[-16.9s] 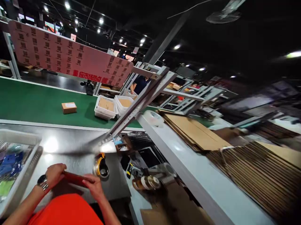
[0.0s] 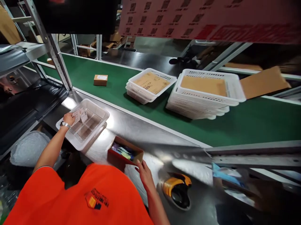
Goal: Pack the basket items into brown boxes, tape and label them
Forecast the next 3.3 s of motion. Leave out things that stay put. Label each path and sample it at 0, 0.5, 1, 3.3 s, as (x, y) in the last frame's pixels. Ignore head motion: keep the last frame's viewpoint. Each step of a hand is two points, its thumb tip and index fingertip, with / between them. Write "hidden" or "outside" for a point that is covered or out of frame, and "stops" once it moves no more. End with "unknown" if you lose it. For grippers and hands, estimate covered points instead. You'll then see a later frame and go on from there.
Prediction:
small brown cardboard box: (125, 154) (124, 154) (122, 153) (119, 146)
pink printed card: (77, 116) (98, 117) hidden (117, 145)
left hand: (73, 116)/(74, 118) (89, 116)/(94, 114) (132, 148)/(134, 149) (113, 146)/(110, 136)

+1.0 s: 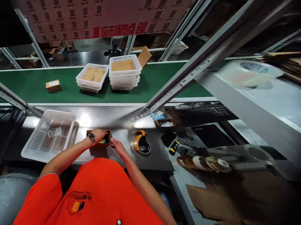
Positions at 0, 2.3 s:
small brown cardboard box: (99, 143) (94, 139)
left hand: (102, 134)/(105, 135) (90, 142)/(85, 135)

